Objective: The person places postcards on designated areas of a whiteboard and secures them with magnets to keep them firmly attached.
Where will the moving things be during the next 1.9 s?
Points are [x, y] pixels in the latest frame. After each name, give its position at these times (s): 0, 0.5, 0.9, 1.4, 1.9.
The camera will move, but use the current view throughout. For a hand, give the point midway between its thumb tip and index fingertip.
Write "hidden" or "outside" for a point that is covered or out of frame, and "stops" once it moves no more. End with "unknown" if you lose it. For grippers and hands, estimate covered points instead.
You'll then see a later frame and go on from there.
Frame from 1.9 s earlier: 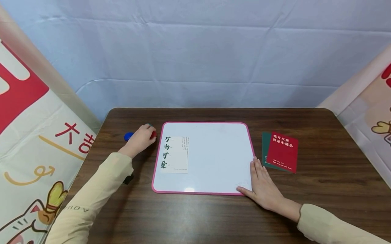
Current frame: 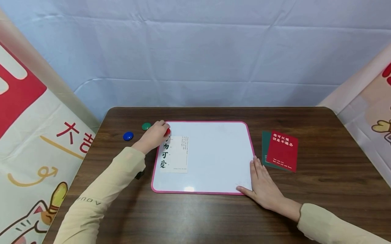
red round magnet: [167, 132] [170, 132] [174, 133] [177, 133] [178, 134]
left hand: [174, 132] [177, 133] [180, 133] [183, 134] [185, 135]

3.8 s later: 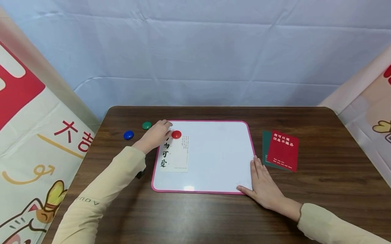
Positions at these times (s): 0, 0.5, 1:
left hand: [177, 130] [174, 135] [174, 142]

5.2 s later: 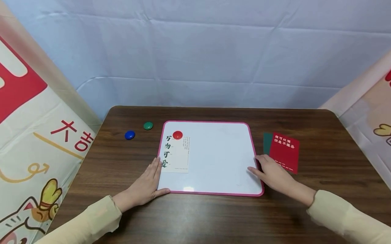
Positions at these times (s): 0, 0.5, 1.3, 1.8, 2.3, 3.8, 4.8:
right hand: [256, 165] [265, 153] [283, 143] [290, 145] [293, 148] [295, 155] [304, 150]

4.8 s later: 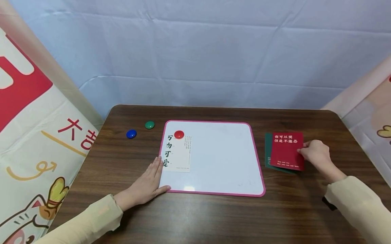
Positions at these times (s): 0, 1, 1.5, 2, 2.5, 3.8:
red postcard with white text: [287, 151] [282, 143] [276, 140] [269, 140] [262, 140] [244, 141]
right hand: [305, 151] [298, 140] [293, 137] [285, 137] [278, 137] [260, 137]

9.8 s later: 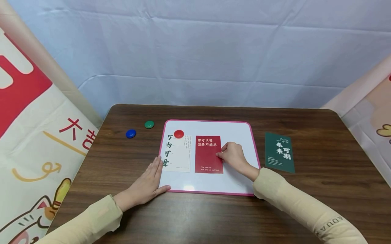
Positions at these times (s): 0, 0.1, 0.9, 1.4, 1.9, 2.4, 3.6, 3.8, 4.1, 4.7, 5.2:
right hand: [223, 153] [223, 153] [223, 154] [226, 152] [232, 154] [234, 158] [247, 170] [250, 172] [251, 175] stops

